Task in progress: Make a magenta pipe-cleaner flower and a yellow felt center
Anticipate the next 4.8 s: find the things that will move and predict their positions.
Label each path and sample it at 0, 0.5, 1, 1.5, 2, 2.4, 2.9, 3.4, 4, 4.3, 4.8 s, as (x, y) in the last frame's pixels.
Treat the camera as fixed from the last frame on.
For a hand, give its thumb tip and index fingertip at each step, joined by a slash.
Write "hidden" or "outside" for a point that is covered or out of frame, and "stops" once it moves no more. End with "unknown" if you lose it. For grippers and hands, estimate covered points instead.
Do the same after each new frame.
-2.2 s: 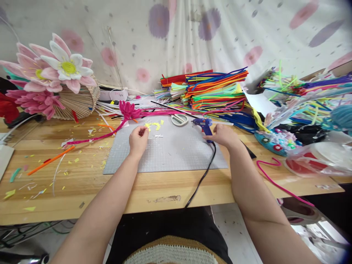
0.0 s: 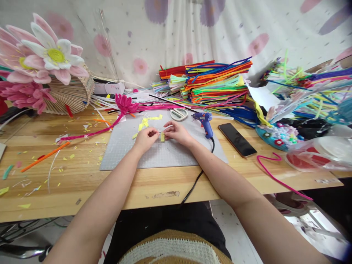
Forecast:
left hand: (159, 135)/(158, 136) (158, 135)/(158, 136) (158, 136)/(158, 137) (161, 135)/(160, 129) (161, 135)/(159, 130) stops

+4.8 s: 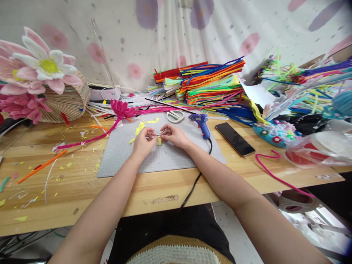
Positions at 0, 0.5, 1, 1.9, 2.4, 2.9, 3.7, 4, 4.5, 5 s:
small yellow felt strip: (159, 140) (159, 141) (161, 140) (162, 135) (165, 133) (164, 135) (159, 134) (160, 132) stops
left hand: (157, 137)/(154, 132) (141, 128)/(128, 119) (159, 137)/(158, 130) (150, 128)/(150, 127) (143, 129)/(141, 126) (143, 127)/(144, 125) (158, 134)/(153, 130) (157, 132)/(148, 130) (156, 129)/(146, 129) (157, 129)/(147, 129)
right hand: (160, 137)/(162, 132) (159, 138)/(160, 133) (161, 138)/(159, 133) (164, 136)/(164, 129) (168, 134)/(166, 128) (167, 135)/(164, 129) (161, 134)/(161, 127) (159, 137)/(159, 128) (156, 133)/(159, 126) (155, 134)/(160, 127)

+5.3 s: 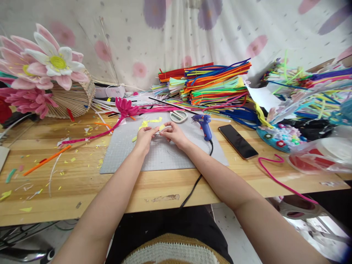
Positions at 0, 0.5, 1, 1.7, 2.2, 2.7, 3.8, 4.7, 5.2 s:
right hand: (159, 133)/(164, 126) (164, 127)/(168, 123) (163, 128)/(167, 124) (161, 132)/(165, 125) stops

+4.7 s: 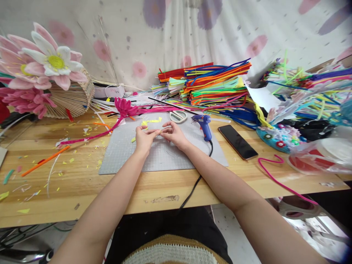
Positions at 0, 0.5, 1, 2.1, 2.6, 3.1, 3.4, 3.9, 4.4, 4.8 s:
white-handled scissors: (178, 117) (178, 117) (178, 117) (177, 118) (165, 129) (164, 134) (165, 134) (165, 134) (177, 129) (170, 119)
small yellow felt strip: (161, 131) (160, 132) (155, 129) (138, 124) (142, 123) (144, 125) (145, 125) stops
left hand: (160, 131)/(147, 127) (159, 131)/(148, 126) (155, 129)/(144, 126) (139, 125)/(134, 124) (141, 125)/(138, 124) (144, 127)/(141, 126) stops
right hand: (160, 133)/(164, 127) (160, 133)/(165, 127) (162, 133)/(163, 127) (174, 118)/(177, 118) (164, 139)/(165, 128) (164, 140)/(168, 132) (164, 138)/(168, 132) (164, 137)/(169, 133) (175, 131)/(182, 128) (170, 120)/(175, 116)

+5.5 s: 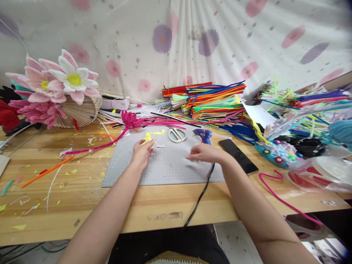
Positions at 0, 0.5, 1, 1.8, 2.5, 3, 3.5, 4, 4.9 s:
blue hot glue gun: (205, 136) (205, 134) (182, 141) (179, 145) (179, 145) (179, 145) (179, 145) (180, 144) (192, 135)
right hand: (186, 155)/(194, 158) (197, 138)/(200, 140) (177, 145)/(179, 149) (175, 150)/(175, 150) (176, 150)/(175, 149) (175, 150)/(175, 149) (176, 150)/(175, 148) (176, 149)/(176, 149) (187, 137)/(188, 144)

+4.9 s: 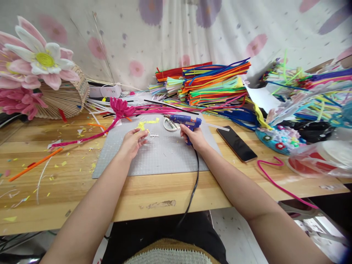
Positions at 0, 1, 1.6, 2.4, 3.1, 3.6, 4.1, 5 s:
blue hot glue gun: (186, 122) hidden (203, 123) stops
left hand: (148, 132)/(141, 129) (146, 131)/(136, 129) (148, 132)/(138, 130) (149, 131)/(138, 126) (149, 132)/(137, 126) (149, 133)/(138, 127) (141, 128)/(130, 125) (138, 127)/(128, 121)

